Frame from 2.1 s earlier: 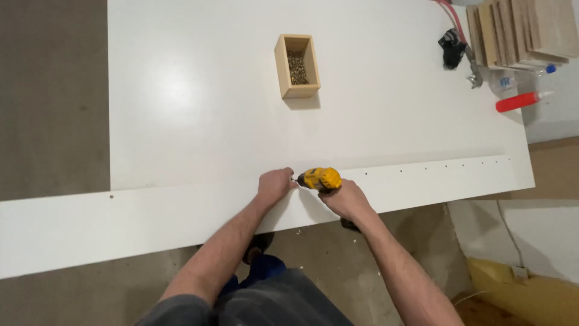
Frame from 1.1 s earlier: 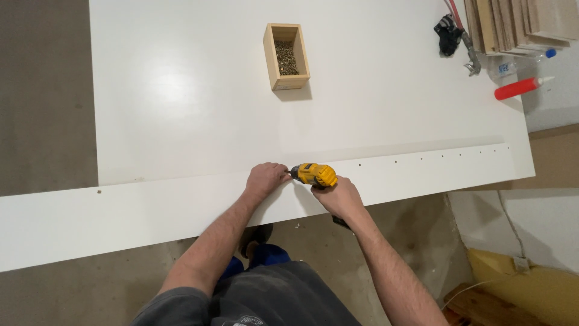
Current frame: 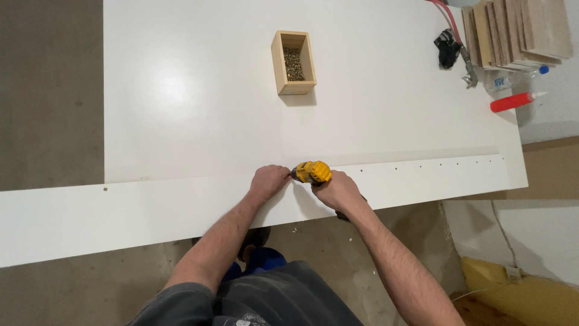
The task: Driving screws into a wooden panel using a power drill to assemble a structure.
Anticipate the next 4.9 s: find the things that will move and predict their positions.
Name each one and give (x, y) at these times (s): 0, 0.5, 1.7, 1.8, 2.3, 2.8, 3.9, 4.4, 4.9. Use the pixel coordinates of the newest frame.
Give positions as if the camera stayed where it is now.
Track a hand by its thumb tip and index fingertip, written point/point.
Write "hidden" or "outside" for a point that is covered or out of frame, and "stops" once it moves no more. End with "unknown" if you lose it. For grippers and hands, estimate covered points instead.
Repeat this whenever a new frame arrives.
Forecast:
yellow cordless drill: (314, 174) (314, 173) (334, 222) (329, 227) (300, 227) (255, 247) (282, 227) (275, 177) (275, 177)
small metal screw: hidden hidden hidden hidden (236, 191) (211, 199) (244, 204) (261, 175) (264, 174)
left hand: (290, 178)/(288, 175) (293, 183)/(288, 172) (257, 183)/(256, 177) (250, 190)/(251, 184) (234, 196)/(232, 189) (199, 204)/(204, 197) (239, 213)/(242, 206) (259, 180)/(262, 173) (259, 180)/(260, 177)
right hand: (316, 187)/(324, 190) (315, 187)/(323, 189) (320, 233)/(326, 230) (317, 236)/(319, 232) (287, 237)/(292, 241) (235, 254)/(242, 261) (277, 245)/(285, 251) (272, 194)/(285, 195) (273, 194)/(285, 195)

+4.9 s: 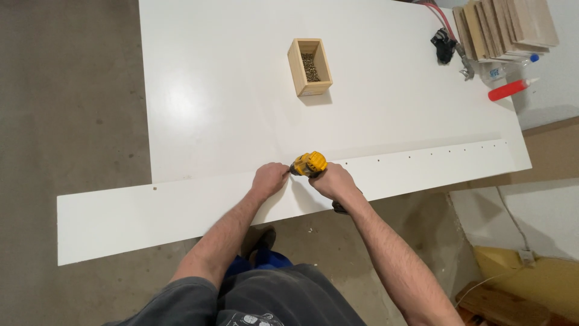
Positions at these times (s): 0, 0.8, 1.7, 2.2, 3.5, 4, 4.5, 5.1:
yellow cordless drill: (310, 166) (310, 168) (320, 204) (287, 221) (278, 232) (270, 173) stops
small metal screw: hidden hidden hidden (238, 191) (232, 215) (257, 174) (260, 173) (253, 178)
left hand: (288, 175)/(288, 172) (290, 179)/(284, 170) (259, 184)/(261, 175) (227, 192)/(228, 187) (225, 220)/(227, 219) (256, 181)/(256, 176) stops
right hand: (310, 181)/(320, 182) (315, 180)/(322, 184) (315, 213)/(319, 214) (277, 234)/(279, 231) (262, 249)/(276, 260) (266, 191)/(282, 192) (267, 186)/(281, 189) (272, 186)/(283, 189)

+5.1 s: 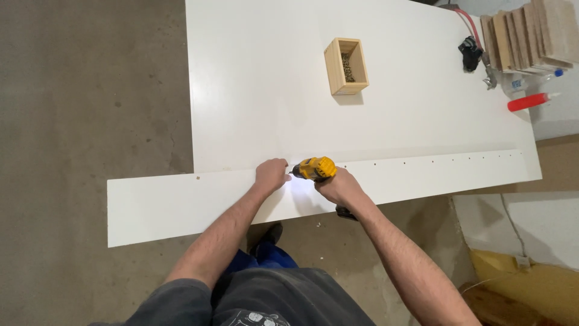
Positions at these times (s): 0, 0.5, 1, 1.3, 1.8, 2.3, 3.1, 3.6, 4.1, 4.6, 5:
yellow cordless drill: (317, 169) (312, 170) (312, 171) (329, 201) (324, 220) (309, 224) (294, 221) (257, 174) stops
small metal screw: hidden hidden hidden hidden (260, 196) (247, 193) (244, 205) (242, 173) (245, 173) (236, 176) (235, 176)
left hand: (289, 178)/(286, 169) (287, 179)/(285, 168) (287, 177)/(285, 167) (281, 177)/(275, 167) (262, 196)/(255, 196) (247, 197)/(248, 191) (244, 207)/(246, 205) (243, 183)/(245, 173) (243, 184)/(245, 173) (242, 180)/(240, 170) (241, 182)/(238, 171)
right hand: (317, 184)/(324, 187) (315, 183)/(323, 185) (317, 185)/(323, 186) (328, 211)/(329, 213) (316, 236)/(317, 227) (292, 235)/(299, 239) (283, 239)/(293, 246) (259, 192)/(272, 191) (259, 188)/(271, 191) (263, 188)/(274, 190) (264, 187)/(273, 189)

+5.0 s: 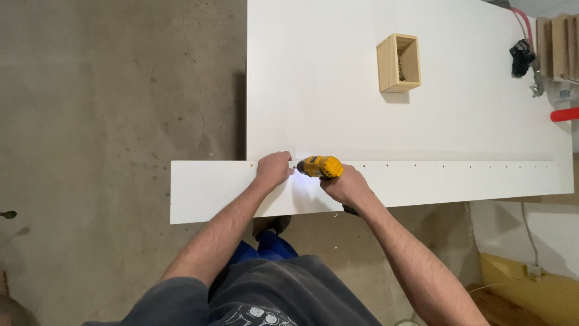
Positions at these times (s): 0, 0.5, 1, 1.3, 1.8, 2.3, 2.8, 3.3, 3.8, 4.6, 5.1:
yellow cordless drill: (321, 168) (320, 166) (355, 242) (401, 300) (458, 310) (540, 296) (571, 256) outside outside outside outside
small metal screw: hidden hidden hidden hidden (436, 253) (530, 251) (547, 227) (556, 200) hidden hidden hidden
left hand: (291, 172)/(289, 162) (291, 172)/(288, 162) (287, 165)/(281, 150) (325, 211)/(327, 207) (435, 252)/(432, 254) (532, 251)/(529, 251) (548, 229)/(545, 227) (557, 201)/(555, 198) (539, 184)/(537, 180) (553, 187)/(547, 186) (549, 189)/(540, 184)
right hand: (325, 182)/(331, 184) (323, 183)/(329, 183) (341, 246)/(344, 243) (389, 297)/(389, 303) (451, 304)/(445, 308) (528, 291)/(524, 292) (568, 257)/(558, 252) outside outside outside outside

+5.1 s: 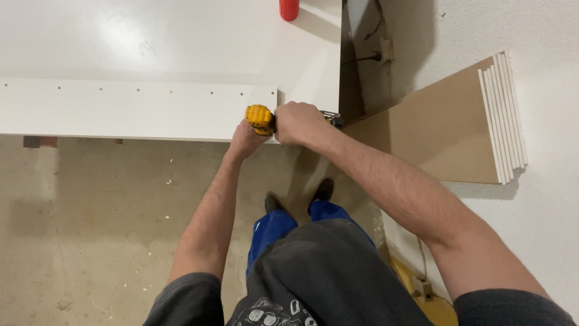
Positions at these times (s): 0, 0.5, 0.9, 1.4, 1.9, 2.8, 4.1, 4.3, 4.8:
yellow cordless drill: (263, 120) (269, 122) (279, 122) (281, 117) (282, 114) (286, 121) (342, 228) (341, 223) (343, 223)
left hand: (275, 135)/(264, 126) (275, 144)/(270, 137) (276, 141)/(273, 130) (276, 137)/(275, 127) (278, 136)/(276, 125) (275, 135)/(275, 119) (263, 136)/(263, 96) stops
right hand: (281, 130)/(288, 133) (284, 131)/(293, 133) (288, 134)/(297, 134) (281, 130)/(299, 129) (281, 129)/(299, 128) (288, 136)/(299, 131) (338, 233)/(339, 221) (338, 228)/(339, 216) (338, 229)/(341, 216)

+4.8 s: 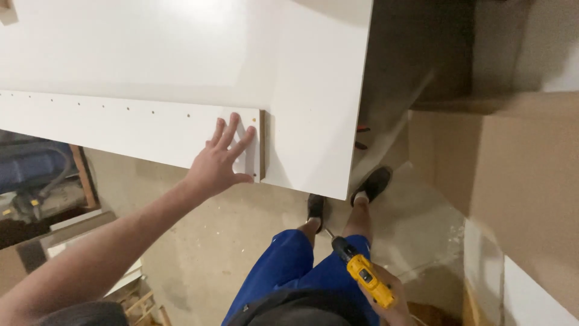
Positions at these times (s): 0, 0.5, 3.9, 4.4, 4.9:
yellow cordless drill: (365, 277) hidden hidden hidden (294, 208)
left hand: (252, 182)/(252, 128) (247, 213)/(242, 182) (93, 39)/(98, 37) (54, 32)/(60, 29) (110, 57)/(109, 63)

